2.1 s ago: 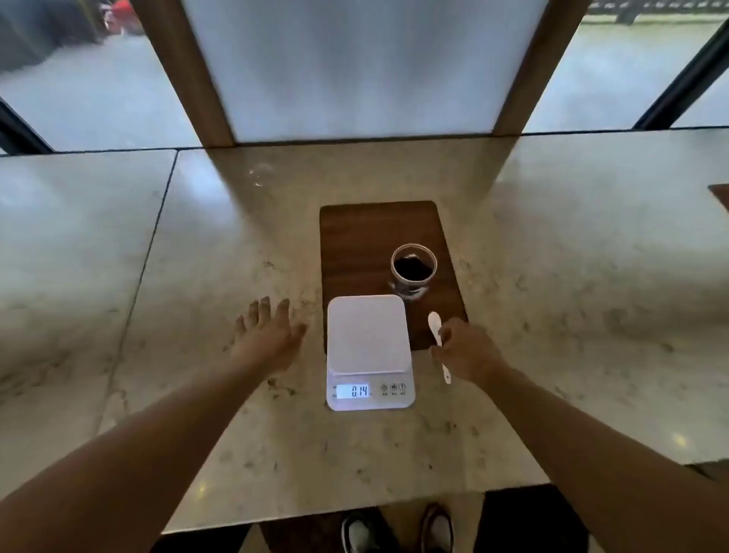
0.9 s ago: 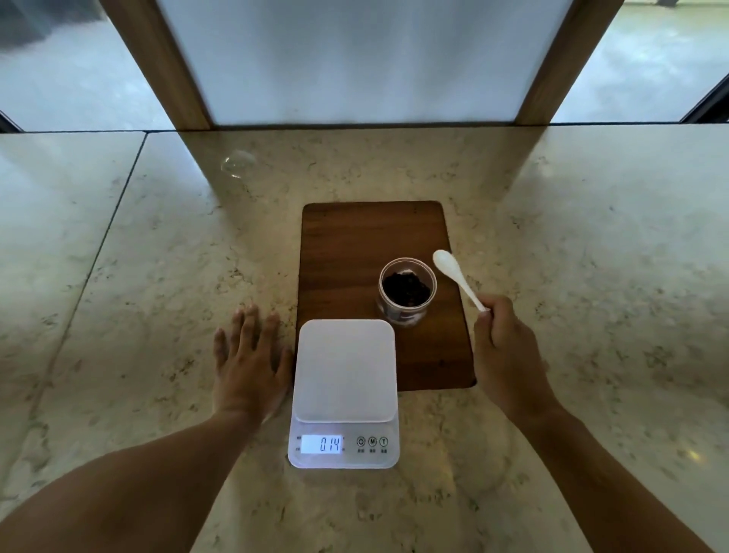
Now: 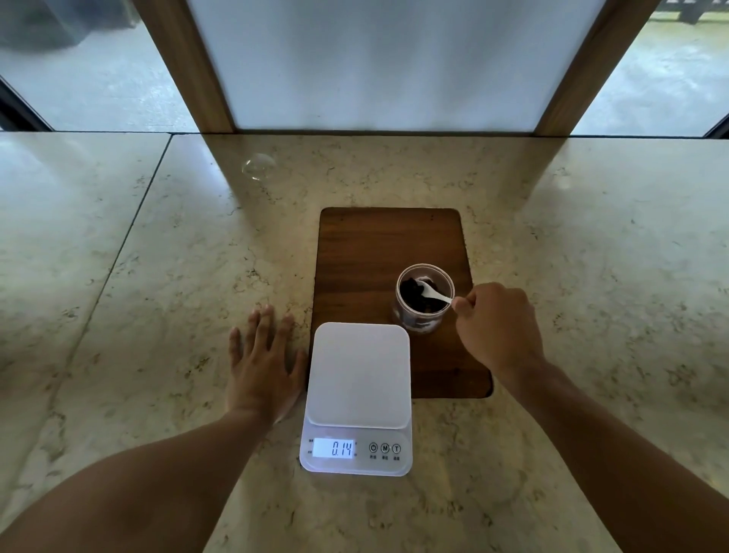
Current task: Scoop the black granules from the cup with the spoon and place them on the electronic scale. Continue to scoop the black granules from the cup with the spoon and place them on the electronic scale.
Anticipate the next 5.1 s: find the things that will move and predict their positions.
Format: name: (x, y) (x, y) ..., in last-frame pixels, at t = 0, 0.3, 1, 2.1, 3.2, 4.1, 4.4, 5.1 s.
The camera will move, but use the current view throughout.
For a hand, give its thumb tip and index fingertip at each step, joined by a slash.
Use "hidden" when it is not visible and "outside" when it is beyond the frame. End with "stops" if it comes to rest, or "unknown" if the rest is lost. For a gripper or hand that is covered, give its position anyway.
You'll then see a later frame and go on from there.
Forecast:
white plastic spoon: (439, 296) (435, 300) (430, 299) (441, 301) (388, 373) (440, 301) (451, 289) (446, 289)
spoonful of black granules: hidden hidden (409, 288) (419, 289) (365, 365) (355, 385) stops
right hand: (458, 294)/(465, 311) (451, 296)/(458, 317) (463, 302)/(459, 324) (475, 310)/(469, 332) (422, 381)/(421, 400) (472, 320)/(469, 330) (477, 293)/(478, 306) (464, 289)/(470, 300)

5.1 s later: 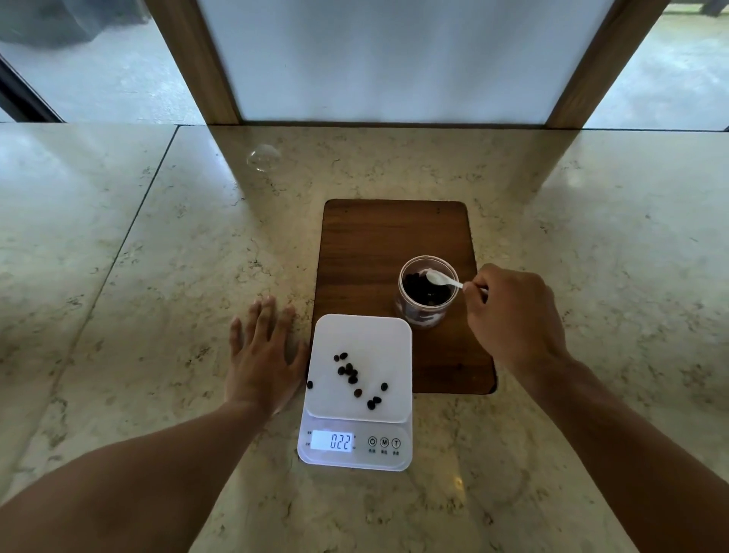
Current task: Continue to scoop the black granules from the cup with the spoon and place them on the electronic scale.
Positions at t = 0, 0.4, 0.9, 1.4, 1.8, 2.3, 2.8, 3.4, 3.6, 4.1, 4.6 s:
white plastic spoon: (450, 282) (439, 295) (437, 298) (436, 295) (437, 294) (438, 293) (439, 294) (443, 292) (445, 291) (426, 319) (401, 355)
spoonful of black granules: hidden hidden hidden (413, 284) (414, 282) (415, 281) (415, 282) (421, 281) (422, 280) (401, 307) (375, 346)
right hand: (469, 281)/(475, 293) (457, 287)/(457, 303) (454, 292)/(458, 312) (459, 292)/(459, 315) (463, 294)/(462, 316) (463, 292)/(458, 313) (465, 294)/(459, 314) (473, 296)/(466, 312) (476, 296)/(468, 313) (460, 324)/(453, 344) (429, 358)/(432, 376)

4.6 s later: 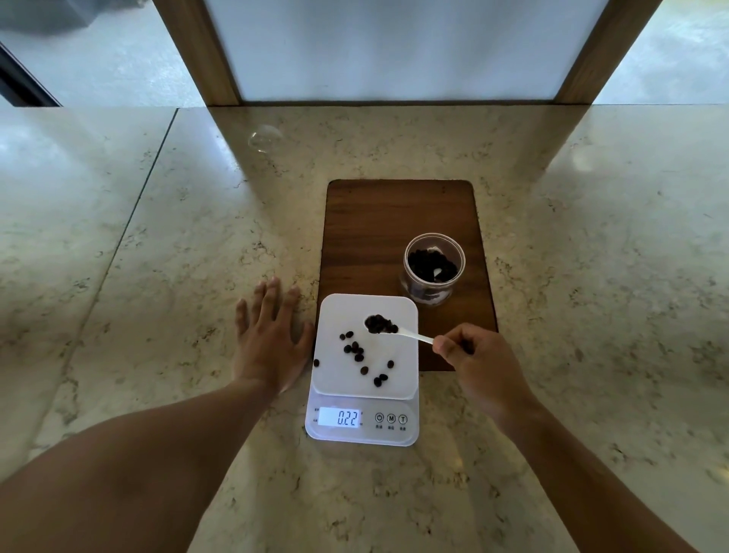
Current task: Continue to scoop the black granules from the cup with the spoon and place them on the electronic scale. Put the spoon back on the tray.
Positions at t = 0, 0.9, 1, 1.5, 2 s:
white plastic spoon: (407, 333) (413, 326) (430, 321) (459, 353) (457, 366)
spoonful of black granules: (380, 325) (373, 340) stops
right hand: (435, 336)/(438, 353) (450, 340)/(449, 353) (464, 344)/(459, 353) (477, 385)/(478, 381) (458, 395)/(470, 408)

